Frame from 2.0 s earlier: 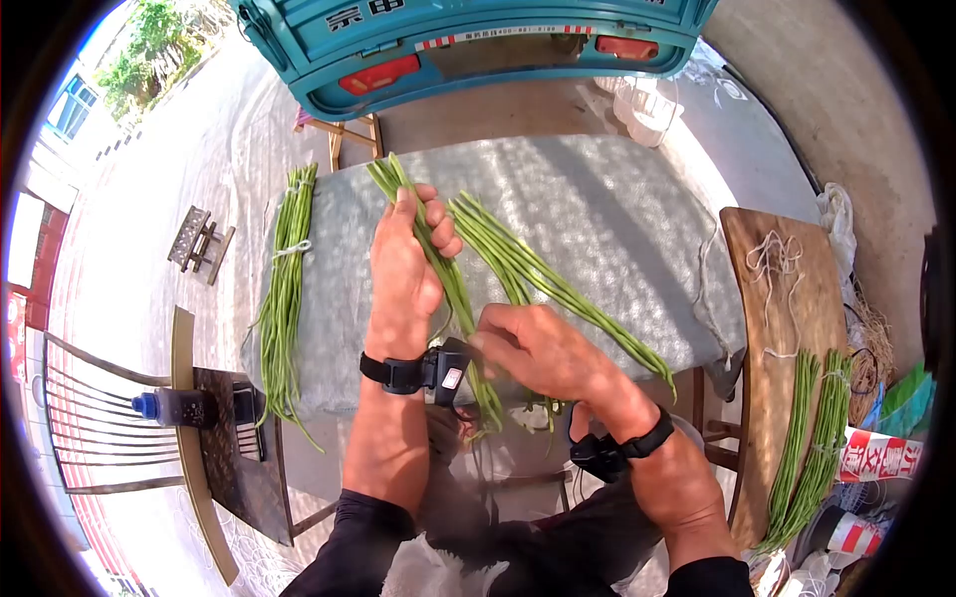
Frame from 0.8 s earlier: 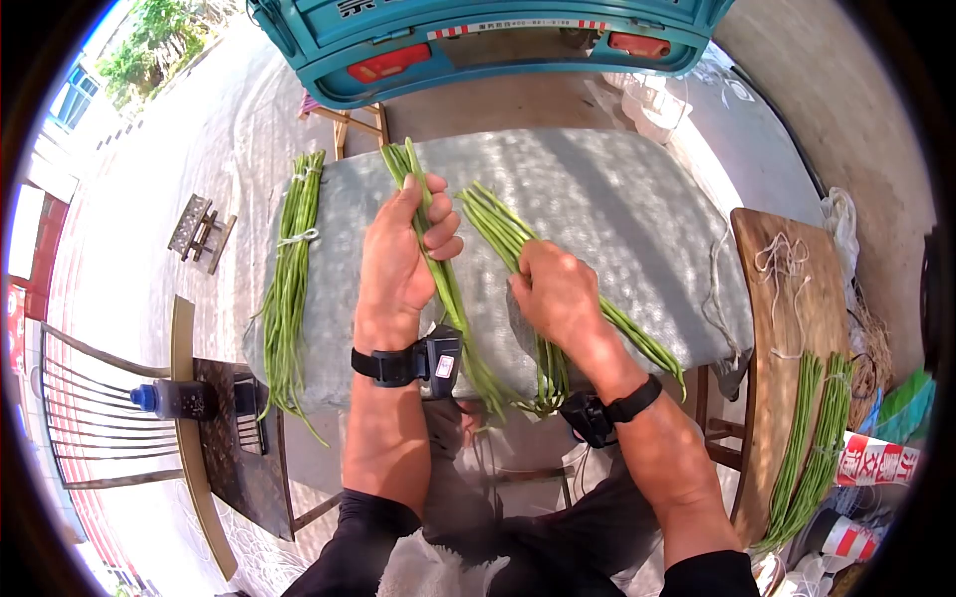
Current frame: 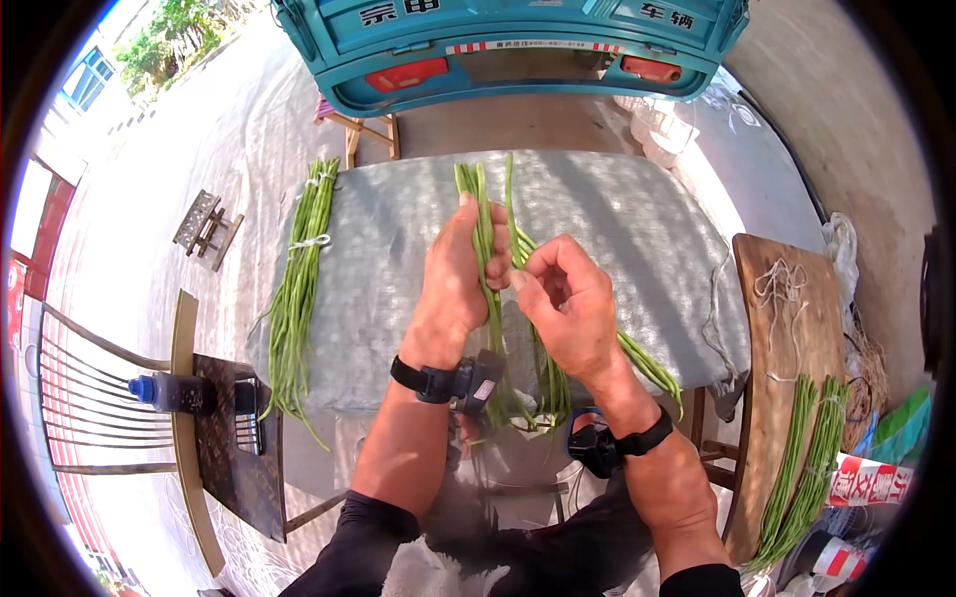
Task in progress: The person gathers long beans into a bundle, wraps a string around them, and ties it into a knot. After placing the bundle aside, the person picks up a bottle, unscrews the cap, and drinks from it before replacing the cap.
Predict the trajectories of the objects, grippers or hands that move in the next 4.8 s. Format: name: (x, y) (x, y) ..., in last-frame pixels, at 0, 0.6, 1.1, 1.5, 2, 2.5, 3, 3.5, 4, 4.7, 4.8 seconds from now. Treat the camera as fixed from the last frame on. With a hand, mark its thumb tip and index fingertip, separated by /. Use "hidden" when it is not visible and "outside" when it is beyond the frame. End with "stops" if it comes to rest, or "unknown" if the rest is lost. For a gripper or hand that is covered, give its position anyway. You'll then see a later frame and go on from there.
bunch of long green beans: (490, 291) (507, 289) (507, 294) (485, 296) (453, 295) (464, 293) (470, 292) (493, 296) (504, 294) (488, 295) (477, 294)
single long green bean: hidden hidden hidden hidden hidden hidden (534, 281) (512, 289) (516, 290) hidden hidden
left hand: (464, 195)/(501, 215) (474, 193)/(522, 225) (498, 203)/(525, 226) (458, 198)/(483, 214) (406, 191)/(429, 203) (427, 191)/(452, 208) (433, 196)/(460, 210) (470, 199)/(501, 217) (478, 193)/(511, 218) (450, 191)/(478, 208) (429, 189)/(458, 202)
right hand: (517, 276)/(535, 279) (520, 285)/(540, 279) (520, 283)/(539, 282) (517, 308)/(526, 297) (541, 324)/(544, 315) (539, 293)/(538, 294) (542, 273)/(552, 276) (517, 298)/(528, 295) (519, 298)/(530, 301) (507, 328)/(522, 323) (505, 359)/(520, 350)

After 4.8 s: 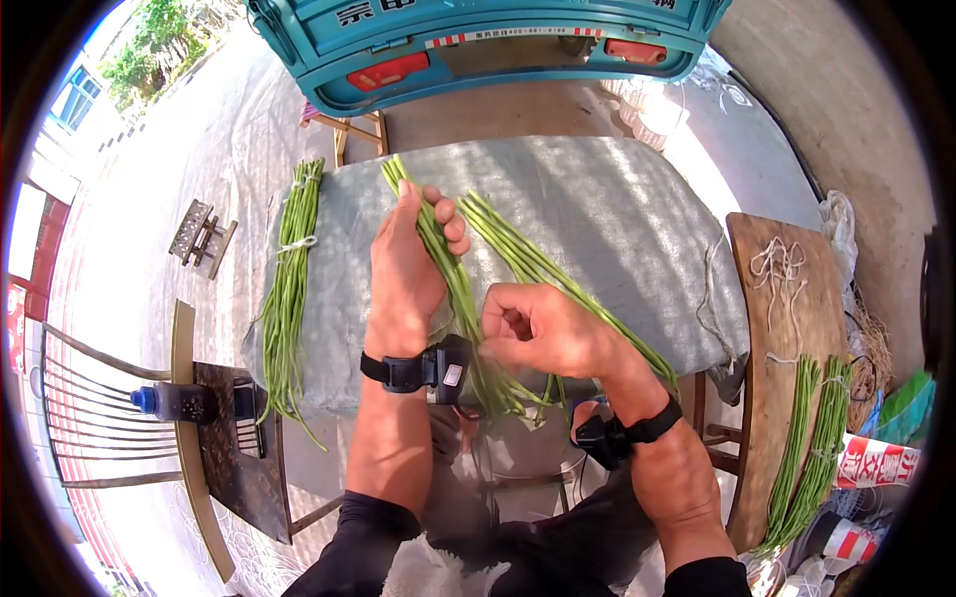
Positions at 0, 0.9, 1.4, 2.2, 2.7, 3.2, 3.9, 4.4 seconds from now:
single long green bean: hidden hidden (536, 279) (498, 296) (491, 298) hidden hidden hidden
single long green bean: hidden hidden hidden hidden hidden (523, 304) (524, 288) (553, 270)
left hand: (403, 184)/(433, 195) (383, 184)/(411, 195) (404, 186)/(432, 202) (442, 187)/(479, 195) (437, 187)/(476, 194) (401, 189)/(435, 195) (402, 192)/(437, 195) (407, 191)/(443, 196)
right hand: (487, 351)/(502, 341) (532, 293)/(545, 286) (540, 260)/(551, 264) (502, 294)/(513, 295) (497, 298)/(508, 300) (526, 294)/(540, 288) (517, 267)/(525, 277) (544, 237)/(545, 254)

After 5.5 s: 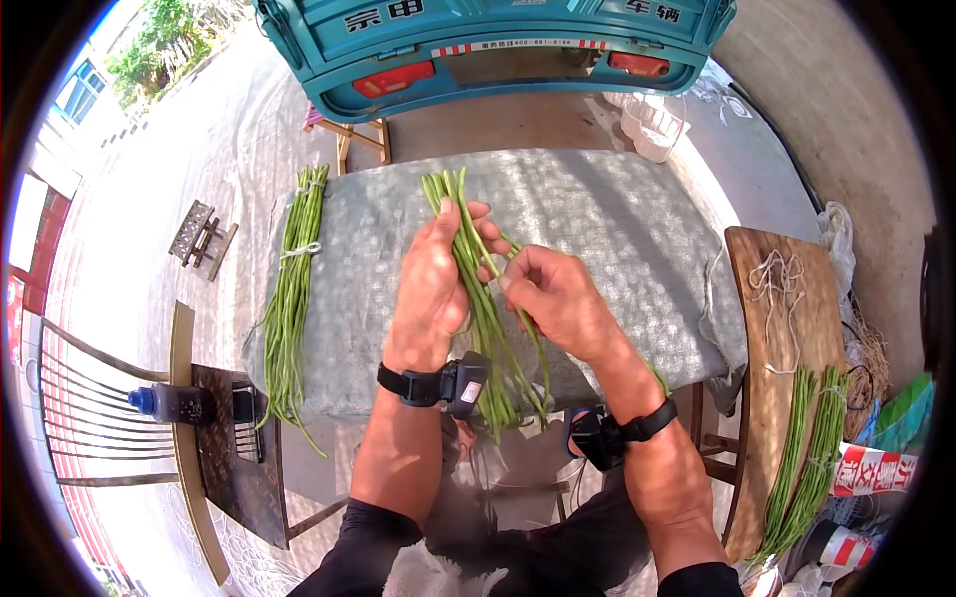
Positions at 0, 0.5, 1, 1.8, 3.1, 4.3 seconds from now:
left hand: (448, 201)/(483, 209) (449, 201)/(483, 209) (446, 202)/(482, 209) (446, 202)/(487, 207) (459, 204)/(488, 213) (427, 201)/(455, 210)
right hand: (504, 283)/(514, 294) (503, 277)/(509, 288) (509, 263)/(512, 272) (502, 279)/(506, 288) (505, 292)/(517, 302) (550, 261)/(560, 262)

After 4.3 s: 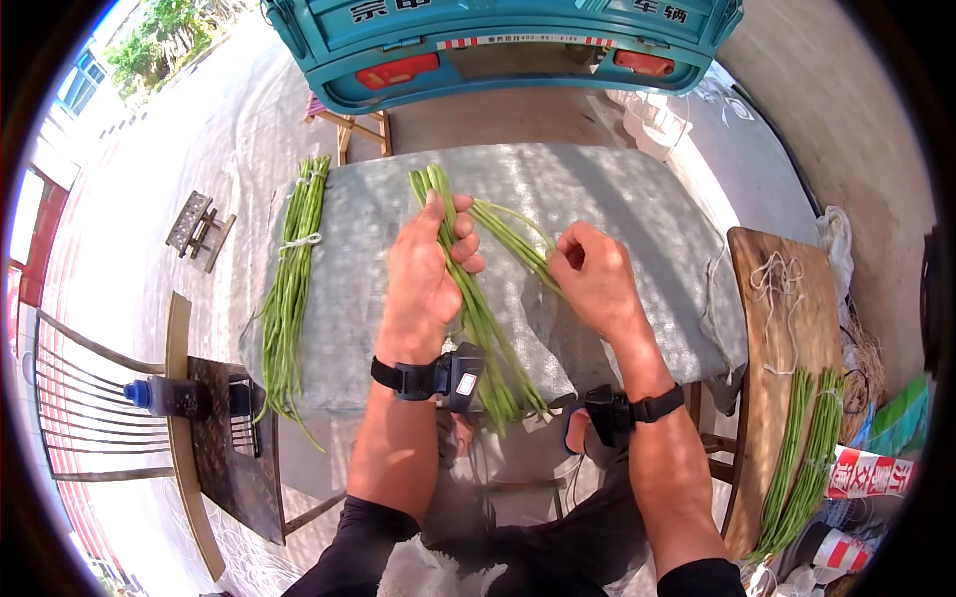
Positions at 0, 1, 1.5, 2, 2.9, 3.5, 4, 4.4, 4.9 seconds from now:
single long green bean: (562, 261) (503, 306) (503, 312) hidden hidden hidden hidden hidden hidden
single long green bean: hidden hidden hidden hidden hidden (555, 259) (533, 274) (516, 296) (509, 295)
left hand: (434, 192)/(462, 203) (436, 190)/(477, 204) (455, 190)/(476, 206) (454, 192)/(481, 204) (435, 191)/(463, 202) (439, 194)/(462, 206) (450, 196)/(479, 208) stops
right hand: (556, 256)/(566, 258) (505, 313)/(524, 308) (510, 321)/(527, 315) (514, 325)/(526, 316) (546, 290)/(557, 281) (553, 254)/(564, 261) (537, 273)/(542, 276) (521, 298)/(529, 299) (514, 295)/(518, 298)

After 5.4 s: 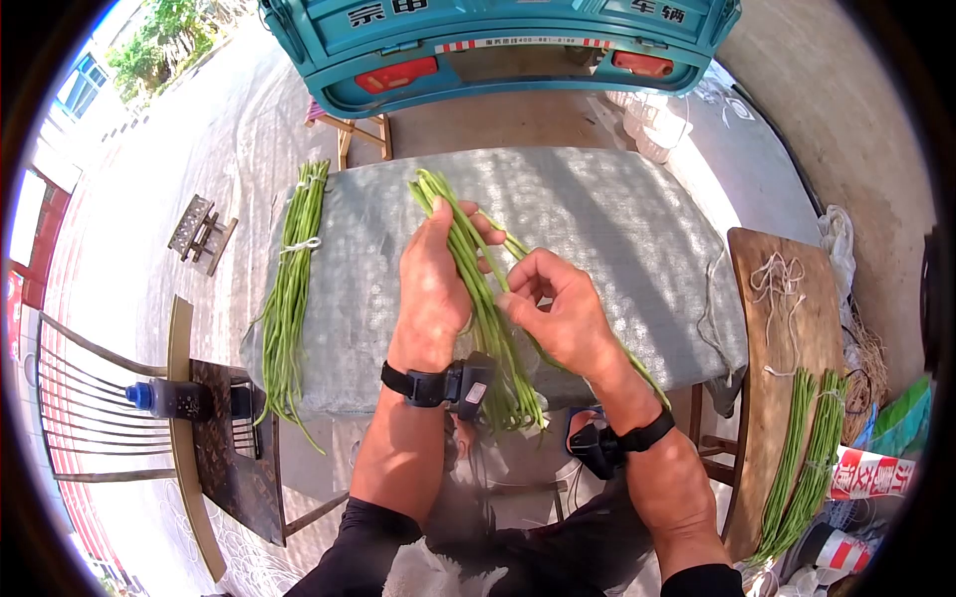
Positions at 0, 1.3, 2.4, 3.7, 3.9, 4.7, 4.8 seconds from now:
single long green bean: hidden hidden (542, 283) (507, 296) (502, 297) (501, 302) hidden
left hand: (437, 202)/(472, 208) (442, 198)/(470, 208) (424, 196)/(448, 209) (411, 198)/(466, 210) (436, 192)/(468, 211) (459, 207)/(472, 208) (458, 207)/(472, 208)
right hand: (503, 302)/(514, 292) (507, 316)/(519, 303) (543, 294)/(550, 278) (509, 300)/(522, 295) stops

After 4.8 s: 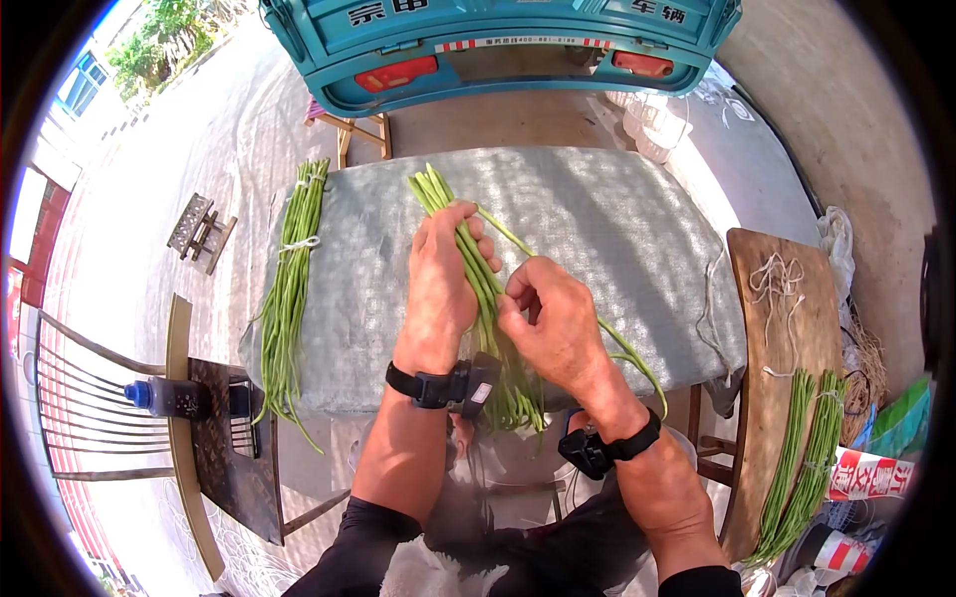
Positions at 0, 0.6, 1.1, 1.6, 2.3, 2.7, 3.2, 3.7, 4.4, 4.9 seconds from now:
single long green bean: (533, 255) (533, 255) (554, 275) (542, 266) (524, 309) (515, 295) (521, 280) stops
left hand: (457, 207)/(472, 207) (457, 206)/(475, 208) (443, 205)/(459, 210) (440, 204)/(460, 212) (445, 203)/(466, 207) (465, 205)/(483, 210) (464, 205)/(488, 208) (471, 204)/(495, 207) (479, 206)/(502, 207) (484, 208)/(506, 211)
right hand: (507, 305)/(520, 297) (511, 307)/(528, 306) (559, 285)/(570, 272) (543, 272)/(554, 271) (529, 317)/(537, 313) (512, 301)/(523, 298) (518, 283)/(528, 288) (528, 283)/(534, 293) stops

